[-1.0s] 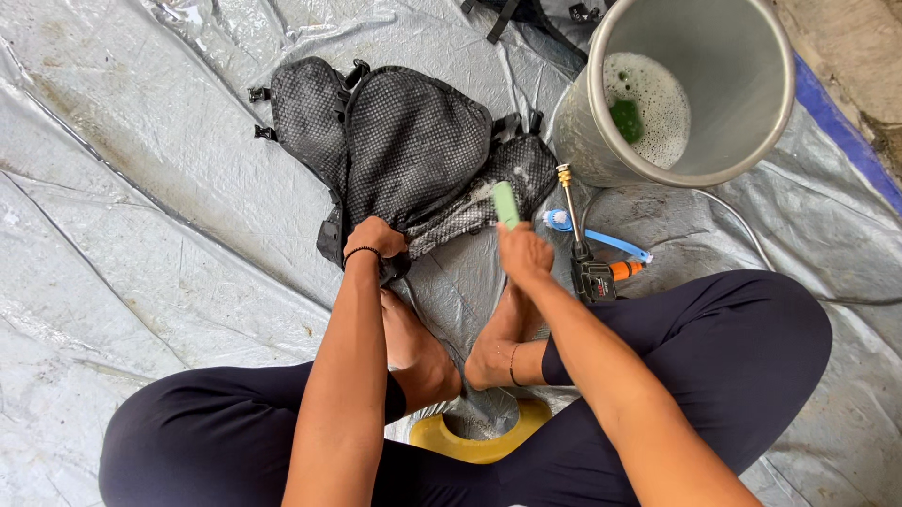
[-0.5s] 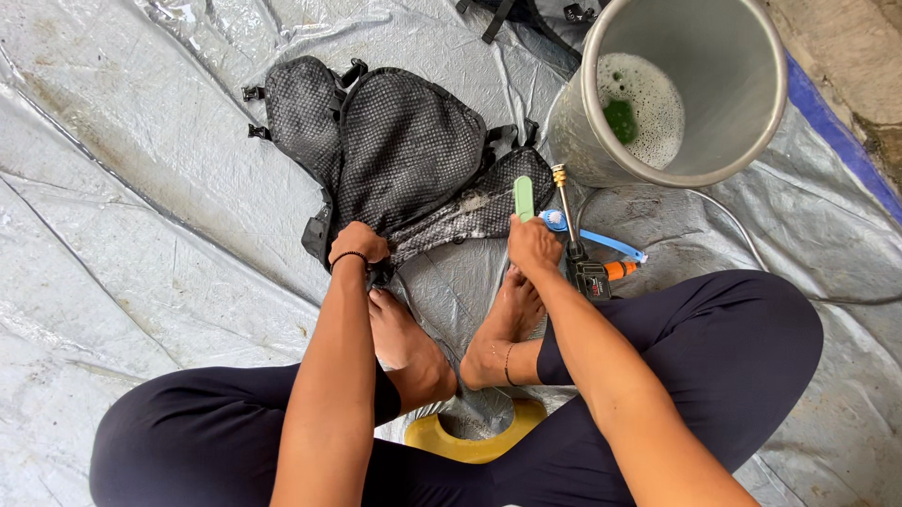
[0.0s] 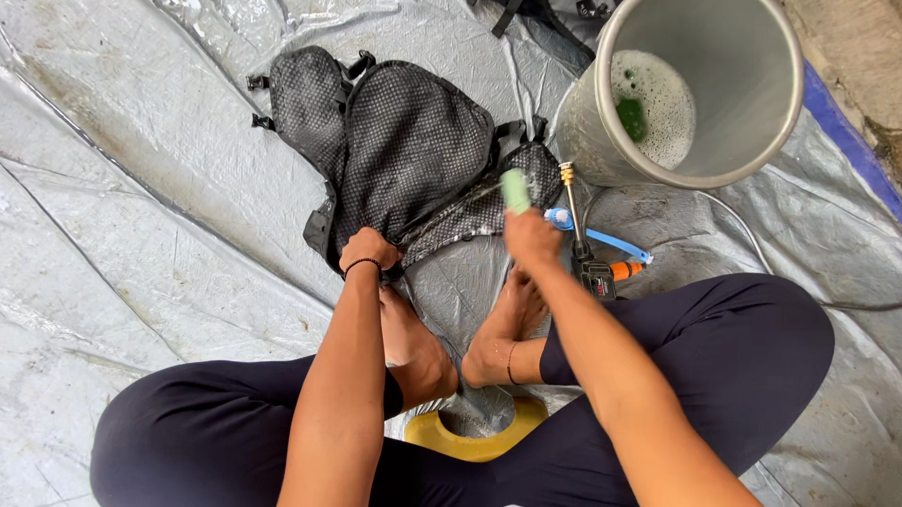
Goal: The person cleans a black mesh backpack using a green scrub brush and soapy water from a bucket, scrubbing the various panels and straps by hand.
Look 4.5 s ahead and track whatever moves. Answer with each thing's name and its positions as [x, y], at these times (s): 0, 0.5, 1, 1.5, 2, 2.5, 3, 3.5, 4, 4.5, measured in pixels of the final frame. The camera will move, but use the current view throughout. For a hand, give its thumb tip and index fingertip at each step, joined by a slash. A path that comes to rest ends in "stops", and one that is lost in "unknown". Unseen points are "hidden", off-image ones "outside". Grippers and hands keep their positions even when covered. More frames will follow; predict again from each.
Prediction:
green scrub brush: [516, 193] [500, 197] [478, 224] [526, 210] [665, 53] [661, 66] [658, 78] [490, 228] [484, 236] [511, 204]
left hand: [380, 246]/[378, 259] [390, 247]/[377, 254] [387, 247]/[378, 254] [388, 247]/[379, 253] [398, 260]/[378, 247] [459, 222]/[463, 201] [481, 252]/[477, 220] [460, 239]/[463, 212] [458, 237]/[460, 215] [458, 235]/[443, 210]
right hand: [496, 223]/[523, 227] [489, 220]/[516, 225] [476, 251]/[504, 255] [507, 239]/[533, 248] [656, 101]/[686, 139] [622, 151]/[650, 161] [686, 85]/[706, 135] [494, 247]/[524, 251] [496, 246]/[518, 245] [506, 232]/[532, 233]

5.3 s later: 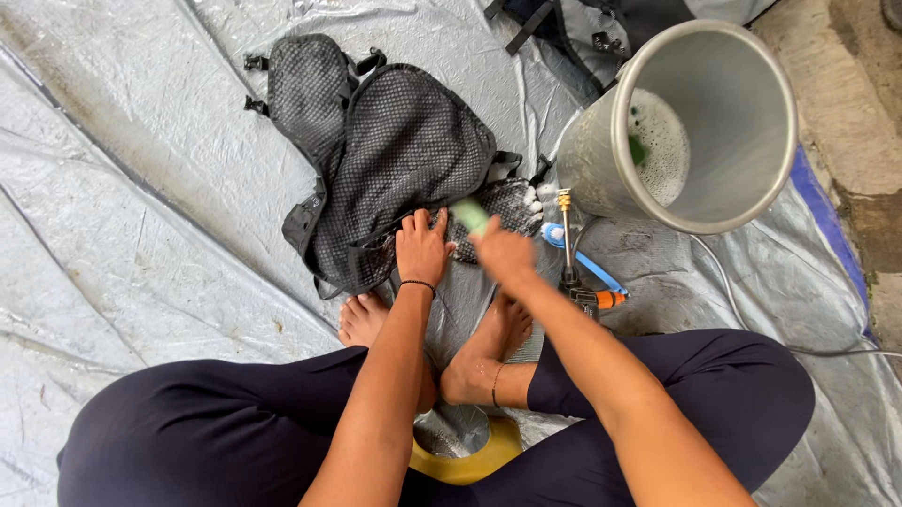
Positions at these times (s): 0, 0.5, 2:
green scrub brush: [471, 217] [526, 205] [509, 236]
right hand: [472, 237]/[498, 236] [509, 227]/[535, 233] [498, 270]/[512, 273]

